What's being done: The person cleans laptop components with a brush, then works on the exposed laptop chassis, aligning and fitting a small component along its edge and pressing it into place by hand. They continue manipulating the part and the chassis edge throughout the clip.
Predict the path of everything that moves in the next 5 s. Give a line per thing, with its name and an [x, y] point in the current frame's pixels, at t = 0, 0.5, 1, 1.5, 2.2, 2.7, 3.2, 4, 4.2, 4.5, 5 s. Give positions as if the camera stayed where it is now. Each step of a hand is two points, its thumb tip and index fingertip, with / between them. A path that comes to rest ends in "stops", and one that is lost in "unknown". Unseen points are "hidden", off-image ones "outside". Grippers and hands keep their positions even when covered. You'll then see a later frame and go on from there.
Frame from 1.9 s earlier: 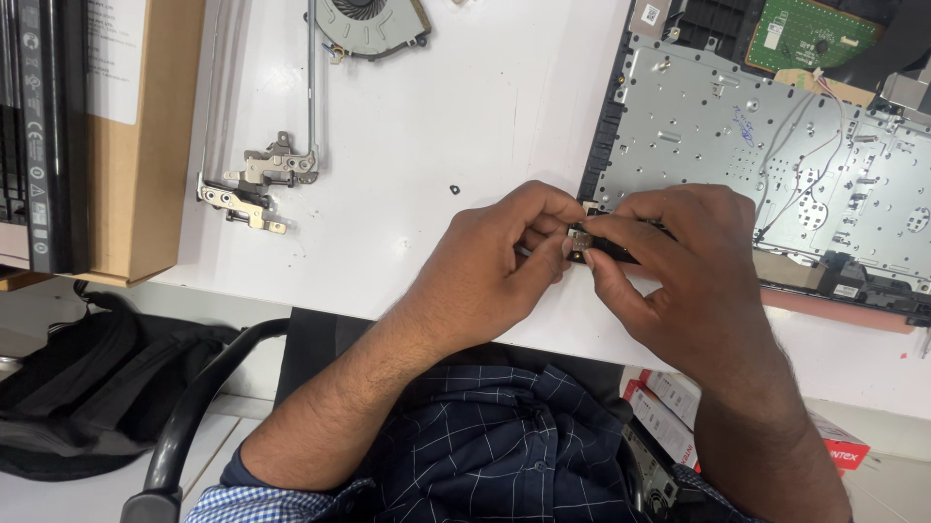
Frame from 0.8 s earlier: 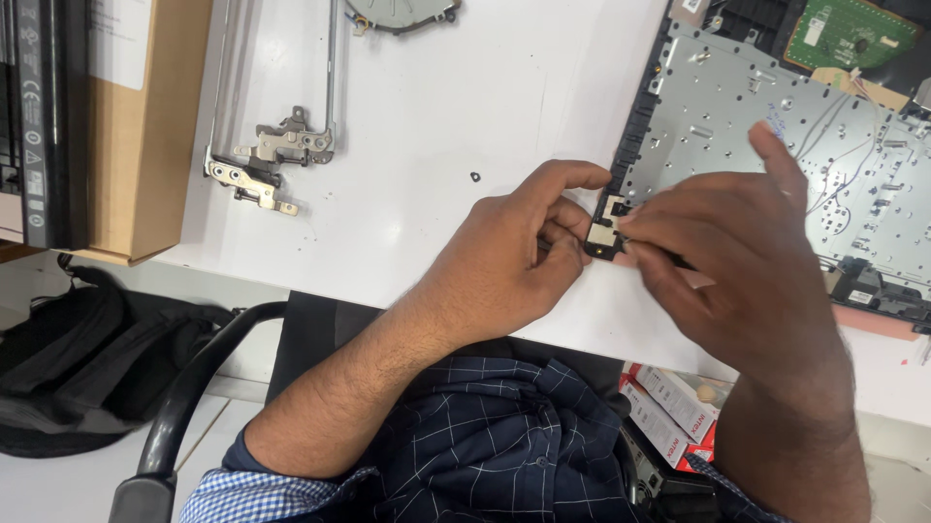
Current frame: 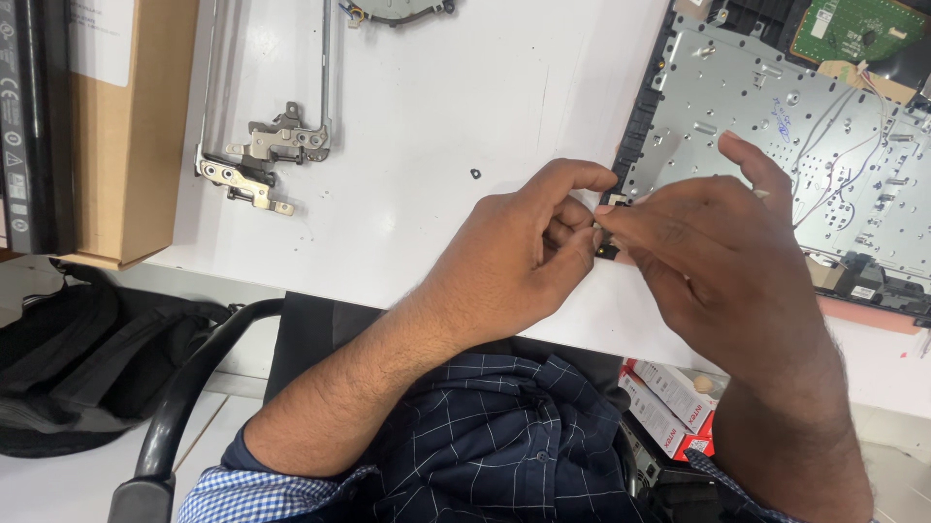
DC power jack with black cable: [599, 222] [607, 231] [604, 231] [605, 242] [580, 236] hidden hidden [590, 228] stops
left hand: [591, 237]/[606, 181] [592, 245]/[595, 234] [594, 242]/[596, 227] [591, 253]/[594, 236] [551, 254]/[551, 236] [471, 180]/[465, 159] [468, 193]/[466, 169] [577, 236]/[583, 218] stops
right hand: [626, 249]/[609, 225] [641, 242]/[625, 236] [629, 266]/[619, 250] [603, 267]/[613, 256] [576, 265]/[583, 270] [537, 249]/[534, 215] [539, 259]/[535, 234] [591, 249]/[601, 241] [588, 253]/[600, 241] stops

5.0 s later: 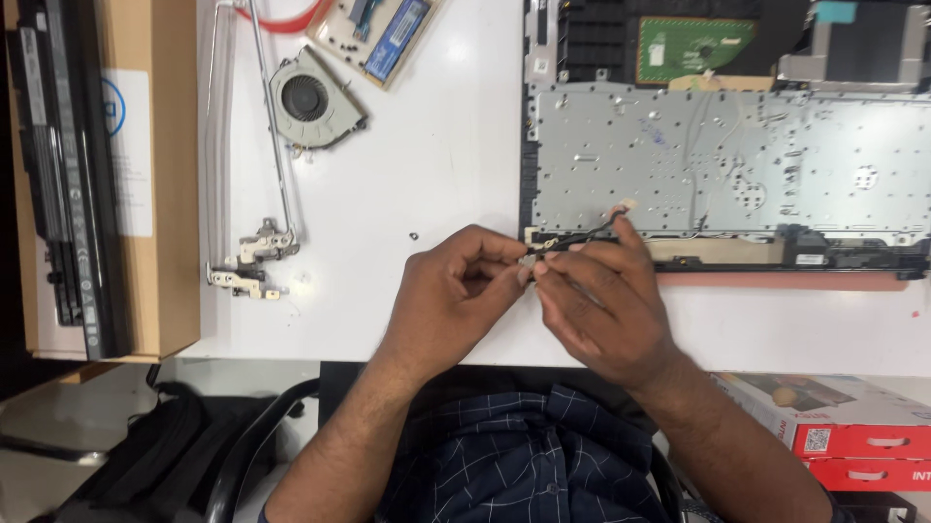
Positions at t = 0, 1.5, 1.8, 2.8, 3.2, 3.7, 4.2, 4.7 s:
right hand: [540, 289]/[536, 276] [733, 203]/[772, 176] [745, 212]/[789, 178] [555, 287]/[547, 249] [559, 284]/[549, 254] [556, 281]/[548, 252] [548, 273]/[541, 253] [566, 288]/[556, 248]

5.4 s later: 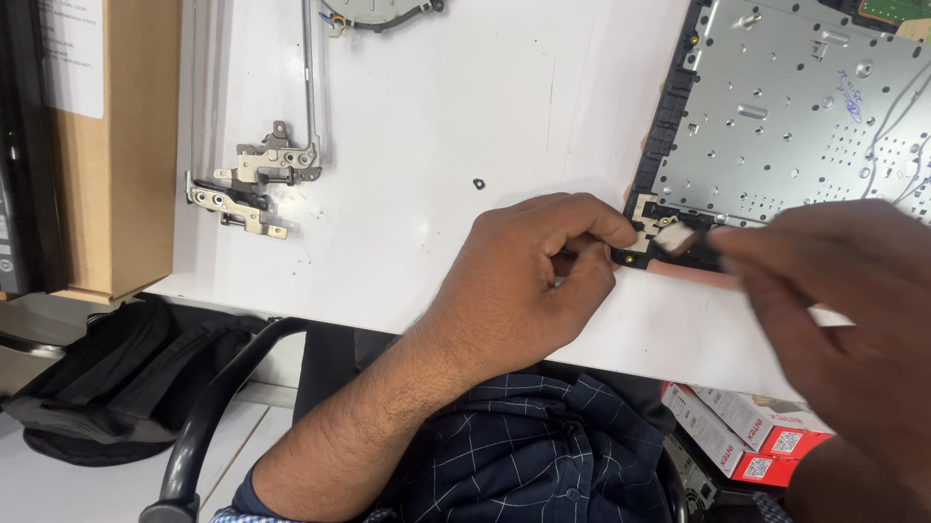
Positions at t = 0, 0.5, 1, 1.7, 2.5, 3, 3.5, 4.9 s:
DC power jack with black cable: [673, 237] [645, 242] [636, 243] [627, 239] [626, 242] [617, 257] [636, 260] [628, 264]
left hand: [605, 257]/[622, 246] [620, 248]/[625, 231] [619, 245]/[626, 238] [615, 232]/[622, 209] [609, 246]/[617, 224] [609, 260]/[617, 234] [609, 268]/[612, 254] [610, 269]/[621, 231]
right hand: [738, 258]/[724, 233] [696, 256]/[675, 246] [688, 265]/[662, 249] [664, 270]/[641, 236] [672, 280]/[644, 247] [658, 312]/[634, 266] [670, 289]/[671, 266] [650, 281]/[659, 259]

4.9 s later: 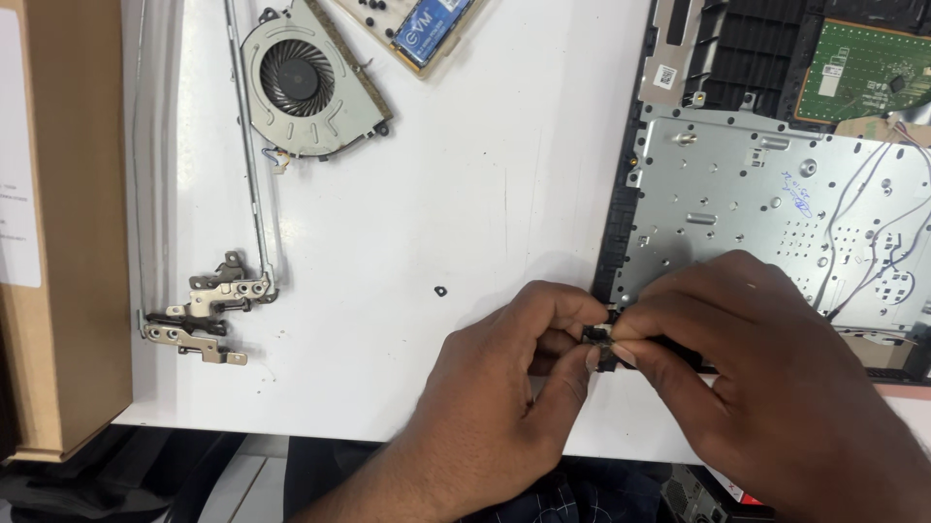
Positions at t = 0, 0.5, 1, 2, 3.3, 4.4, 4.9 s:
DC power jack with black cable: [605, 350] [613, 365] [610, 354] [610, 358] [610, 369] [611, 337] [613, 345]
left hand: [586, 363]/[595, 321] [582, 378]/[602, 331] [596, 369]/[604, 332] [581, 371]/[605, 331] [605, 381]/[610, 364] [608, 368]/[617, 309] [599, 359]/[615, 332]
right hand: [630, 364]/[637, 339] [648, 381]/[653, 358] [640, 364]/[650, 346] [650, 400]/[642, 349] [638, 391]/[637, 337] [712, 369]/[719, 379] [648, 354]/[639, 326]

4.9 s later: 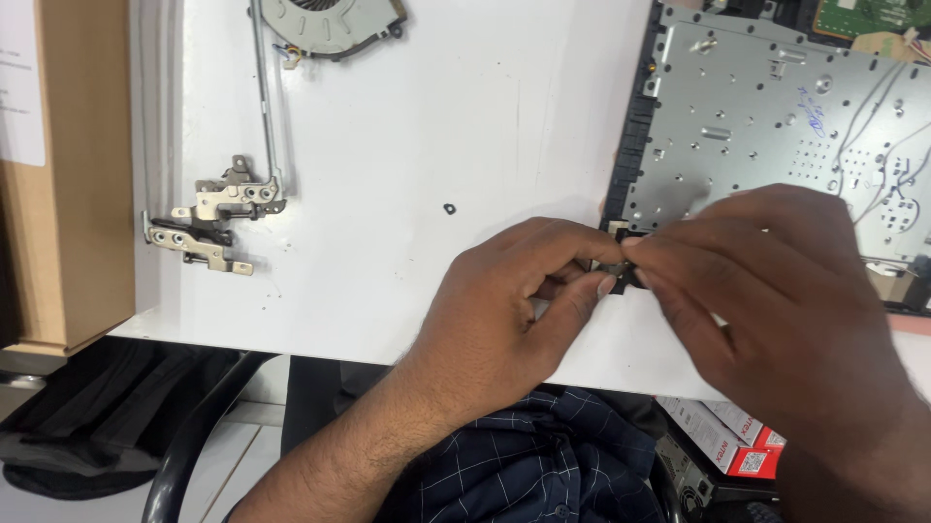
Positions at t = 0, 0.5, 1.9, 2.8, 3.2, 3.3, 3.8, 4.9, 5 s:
DC power jack with black cable: [617, 270] [609, 270] [612, 275] [607, 272] [611, 277] [613, 279] [611, 286] [628, 301] [618, 288]
left hand: [603, 283]/[620, 257] [587, 279]/[608, 249] [598, 283]/[612, 249] [590, 276]/[600, 232] [593, 288]/[589, 231] [593, 291]/[586, 232] [598, 298]/[593, 234] [585, 272]/[610, 250] [585, 275]/[611, 250]
right hand: [650, 282]/[643, 249] [646, 287]/[643, 262] [638, 289]/[645, 265] [625, 273]/[637, 275] [639, 292]/[643, 274] [643, 299]/[644, 278] [645, 317]/[641, 290] [665, 301]/[668, 290] [646, 289]/[654, 289]

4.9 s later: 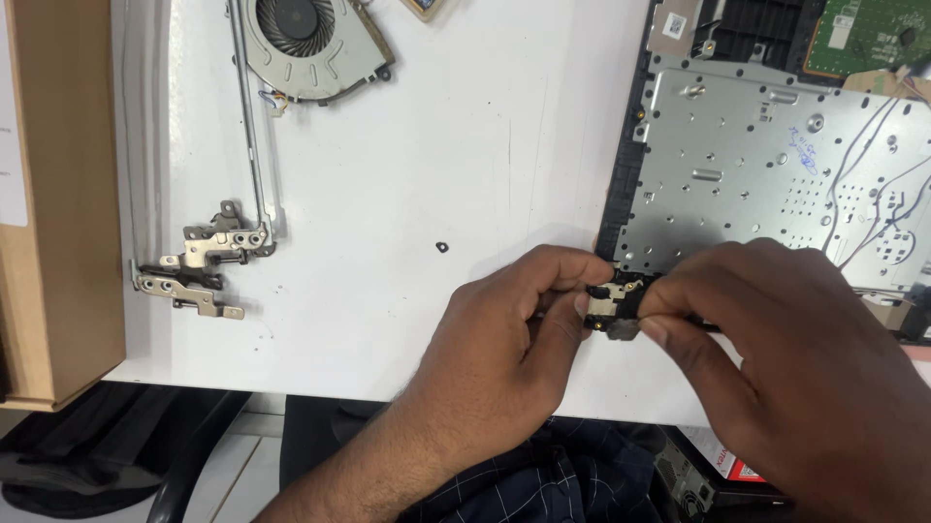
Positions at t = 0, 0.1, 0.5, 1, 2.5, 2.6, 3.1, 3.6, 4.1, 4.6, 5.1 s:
DC power jack with black cable: [624, 330] [614, 316] [603, 303] [604, 308] [607, 306] [608, 307] [606, 304] [601, 300] [604, 304] [622, 318] [610, 310]
left hand: [580, 305]/[604, 281] [580, 308]/[606, 281] [594, 327]/[608, 283] [592, 318]/[608, 277] [589, 309]/[608, 270] [588, 313]/[607, 272] [597, 309]/[609, 270] [594, 311]/[609, 270] [592, 312]/[608, 279] stops
right hand: [661, 330]/[664, 319] [642, 318]/[650, 317] [632, 310]/[639, 308] [628, 339]/[632, 305] [624, 331]/[636, 300] [627, 331]/[638, 301] [625, 314]/[632, 290] [627, 298]/[634, 308] [629, 310]/[633, 303] [660, 329]/[662, 312] [633, 313]/[631, 300]

